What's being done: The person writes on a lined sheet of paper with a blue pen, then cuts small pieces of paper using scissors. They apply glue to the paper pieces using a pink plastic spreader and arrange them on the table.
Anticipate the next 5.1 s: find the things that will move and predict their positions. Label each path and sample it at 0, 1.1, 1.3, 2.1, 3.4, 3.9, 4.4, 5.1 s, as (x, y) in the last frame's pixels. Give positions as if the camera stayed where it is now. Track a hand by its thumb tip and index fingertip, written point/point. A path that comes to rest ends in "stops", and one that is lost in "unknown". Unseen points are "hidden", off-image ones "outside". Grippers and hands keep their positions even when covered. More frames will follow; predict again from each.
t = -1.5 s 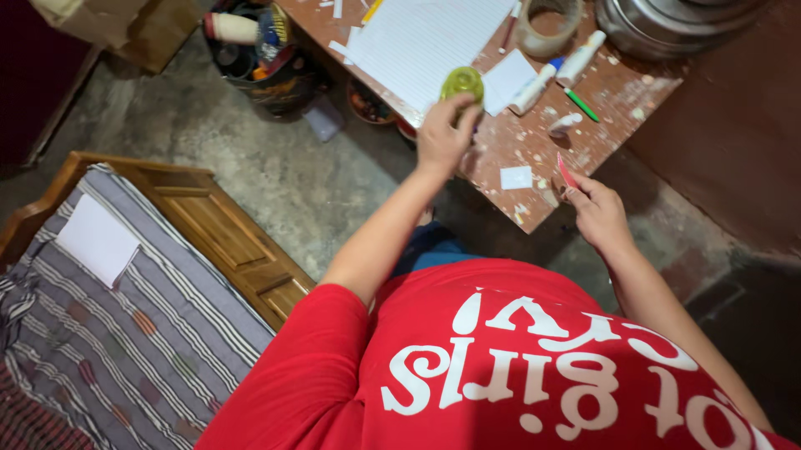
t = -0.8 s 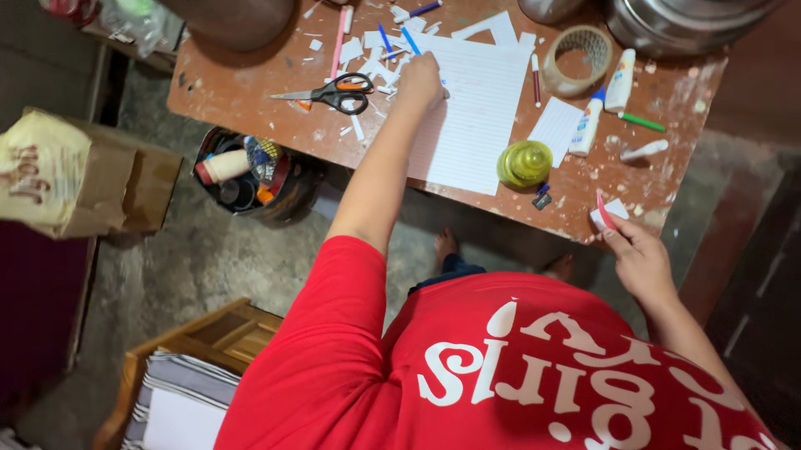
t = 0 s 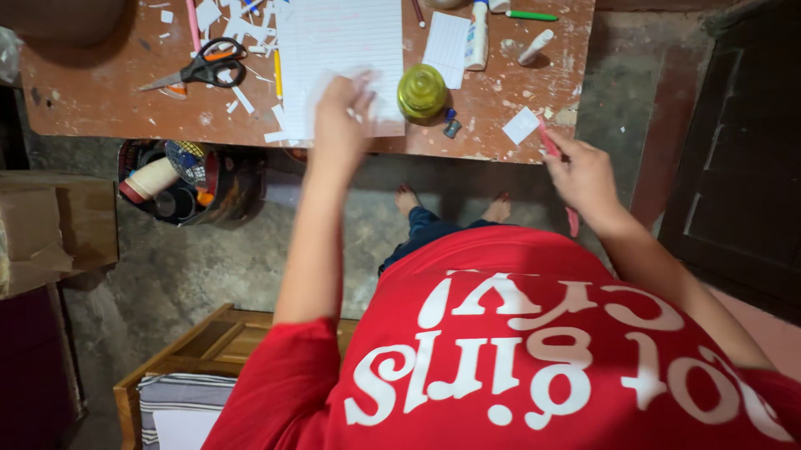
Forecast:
pink plastic spreader: (554, 155) (554, 149) (552, 148) (553, 149) (555, 158) (552, 163) (482, 138) (493, 142)
left hand: (370, 90)/(366, 91) (492, 170)/(512, 133) (491, 171)/(513, 133) (493, 172)/(517, 132) (484, 135)/(491, 125) (462, 153)/(469, 143) (453, 158)/(465, 143) (456, 167)/(465, 143)
right hand: (547, 156)/(549, 130) (545, 145)/(541, 123) (545, 147)/(538, 126) (546, 144)/(538, 127) (541, 139)/(534, 115) (538, 144)/(532, 122) (495, 151)/(481, 135) (519, 163)/(500, 148)

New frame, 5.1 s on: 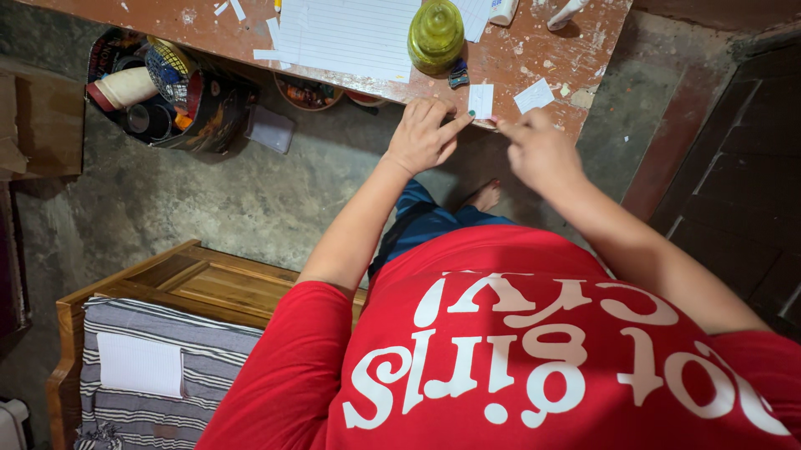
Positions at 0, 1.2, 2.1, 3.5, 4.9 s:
pink plastic spreader: (496, 120) (540, 121) (555, 115) (512, 163) (507, 168)
left hand: (453, 139)/(467, 115) (524, 169)/(524, 125) (521, 169)/(523, 127) (472, 158)/(465, 117) (471, 153)/(463, 114)
right hand: (517, 147)/(502, 128) (542, 128)/(541, 118) (559, 118)/(556, 108) (499, 124)/(496, 117) (493, 129)/(490, 121)

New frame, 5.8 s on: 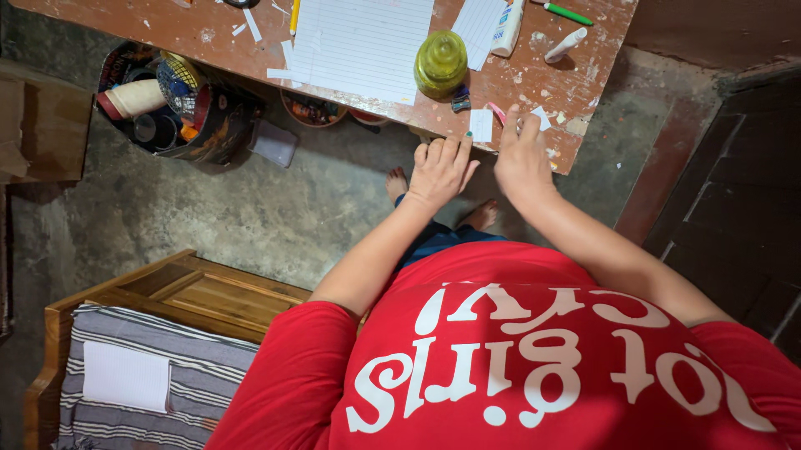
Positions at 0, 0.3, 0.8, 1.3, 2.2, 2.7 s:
pink plastic spreader: (498, 114) (485, 109) (484, 139) (531, 169) (646, 244) (646, 244)
small white paper piece: (481, 125) (481, 125) (480, 136) (489, 147) (528, 118) (556, 130)
left hand: (476, 161)/(467, 134) (475, 158)/(465, 131) (471, 154)/(462, 145) (473, 160)/(472, 152) (513, 132)/(503, 130) (539, 123)/(531, 120)
right hand: (513, 147)/(516, 105) (488, 153)/(500, 111) (502, 175)/(498, 142) (558, 187)/(546, 166) (567, 124)/(566, 117) (572, 127)/(568, 117)

